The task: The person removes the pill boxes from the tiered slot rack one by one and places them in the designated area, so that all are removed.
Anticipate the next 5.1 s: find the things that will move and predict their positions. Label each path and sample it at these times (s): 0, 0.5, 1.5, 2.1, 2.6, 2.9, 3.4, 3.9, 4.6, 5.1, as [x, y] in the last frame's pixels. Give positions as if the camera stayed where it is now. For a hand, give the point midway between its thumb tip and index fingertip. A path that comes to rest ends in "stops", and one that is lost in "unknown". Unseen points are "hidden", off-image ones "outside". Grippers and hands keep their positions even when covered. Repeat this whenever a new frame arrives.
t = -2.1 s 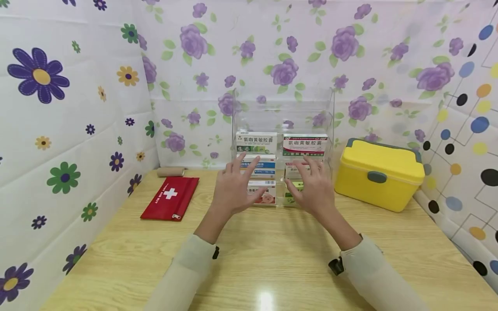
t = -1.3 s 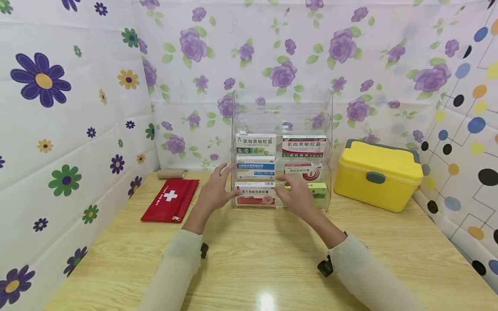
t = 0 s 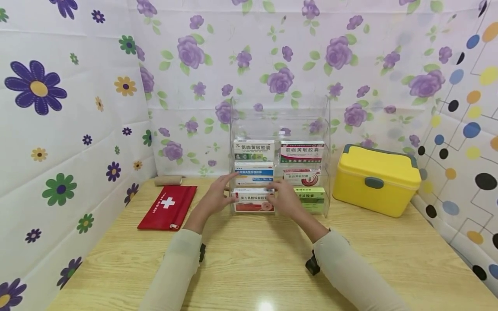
red and white pill box with pink circle: [254, 200] [254, 202] [258, 191] [261, 190] [261, 195] [259, 201] [257, 214] [257, 220] [257, 224] [254, 225]
right hand: [262, 191] [262, 195] [268, 185] [274, 183] [275, 187] [273, 193] [271, 204] [269, 208] [269, 213] [265, 213]

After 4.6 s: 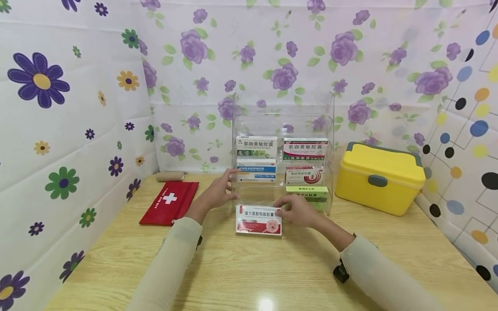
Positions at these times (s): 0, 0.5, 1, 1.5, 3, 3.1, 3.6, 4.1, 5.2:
right hand: [271, 210] [267, 210] [267, 210] [267, 209] [265, 209] [266, 210] [268, 208] [277, 204] [308, 192]

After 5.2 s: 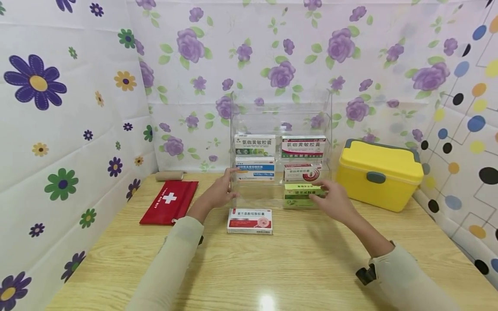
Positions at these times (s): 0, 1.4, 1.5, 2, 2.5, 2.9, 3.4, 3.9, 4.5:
green pill box: [305, 196] [305, 196] [305, 196] [305, 196] [304, 195] [305, 196] [304, 196] [307, 192] [307, 185]
right hand: [306, 190] [306, 187] [306, 188] [308, 190] [310, 192] [309, 191] [309, 191] [313, 188] [315, 184]

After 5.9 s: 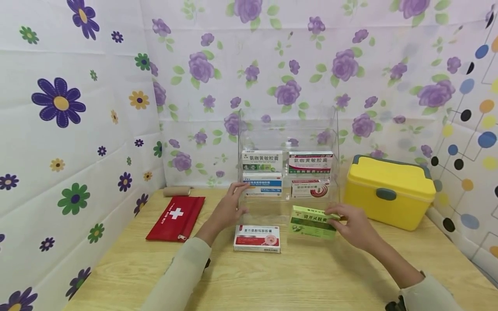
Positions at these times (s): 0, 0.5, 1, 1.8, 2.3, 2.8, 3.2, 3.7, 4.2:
green pill box: [314, 223] [314, 227] [313, 231] [312, 238] [311, 238] [309, 236] [306, 236] [303, 237] [302, 237]
right hand: [321, 216] [321, 221] [320, 223] [317, 224] [315, 223] [314, 221] [314, 223] [311, 224] [308, 219]

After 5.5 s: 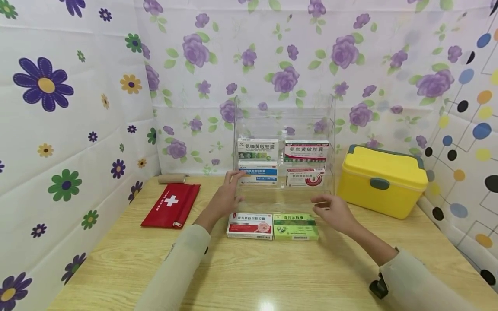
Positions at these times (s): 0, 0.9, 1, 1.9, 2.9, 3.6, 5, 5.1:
right hand: [307, 203] [310, 184] [309, 182] [308, 170] [304, 172] [305, 176] [307, 172] [307, 170]

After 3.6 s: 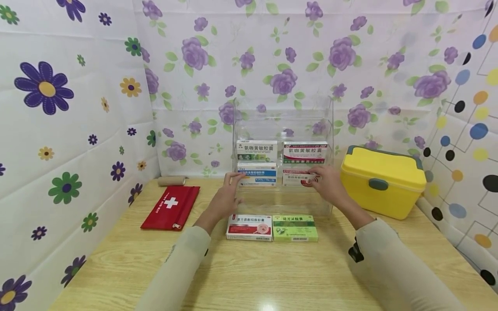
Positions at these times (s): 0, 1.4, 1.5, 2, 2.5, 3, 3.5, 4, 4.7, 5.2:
white pill box with red swirl: [302, 177] [302, 174] [302, 173] [303, 168] [303, 174] [306, 184] [308, 191] [313, 204] [328, 216] [336, 219]
right hand: [304, 177] [306, 173] [306, 171] [309, 170] [312, 171] [316, 180] [319, 188] [323, 197] [336, 207] [344, 210]

